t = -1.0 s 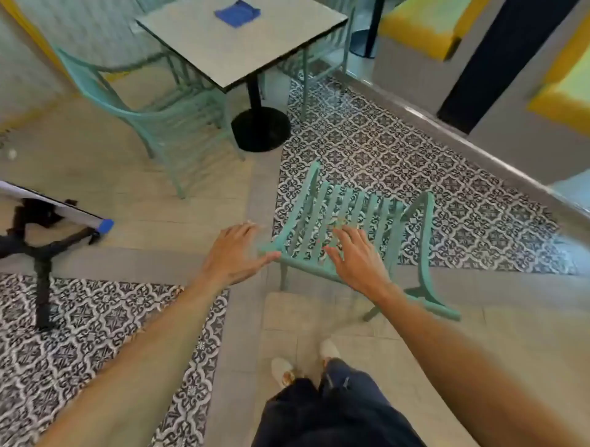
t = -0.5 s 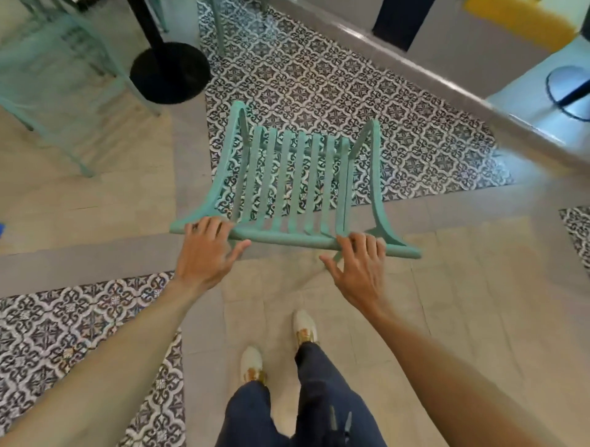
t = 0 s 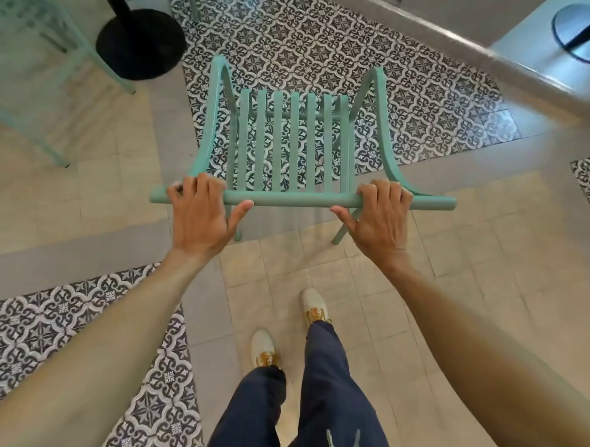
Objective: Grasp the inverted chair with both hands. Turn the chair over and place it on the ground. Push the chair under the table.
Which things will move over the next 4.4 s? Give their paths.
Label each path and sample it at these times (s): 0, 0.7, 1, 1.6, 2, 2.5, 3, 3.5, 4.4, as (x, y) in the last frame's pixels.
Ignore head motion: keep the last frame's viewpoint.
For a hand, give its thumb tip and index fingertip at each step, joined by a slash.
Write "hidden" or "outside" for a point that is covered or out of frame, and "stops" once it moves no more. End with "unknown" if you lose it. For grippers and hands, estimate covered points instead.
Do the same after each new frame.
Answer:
mint green slatted chair: (295, 152) (309, 130) (333, 91) (345, 12) outside outside outside outside outside
left hand: (247, 197)/(215, 193) (271, 181)/(235, 178) (299, 150)/(262, 151) (333, 72)/(297, 83) (336, 28)/(304, 45) outside/(300, 7) outside outside outside
right hand: (337, 201)/(366, 196) (350, 178)/(380, 172) (372, 138)/(398, 131) (390, 51)/(407, 42) outside outside outside outside outside

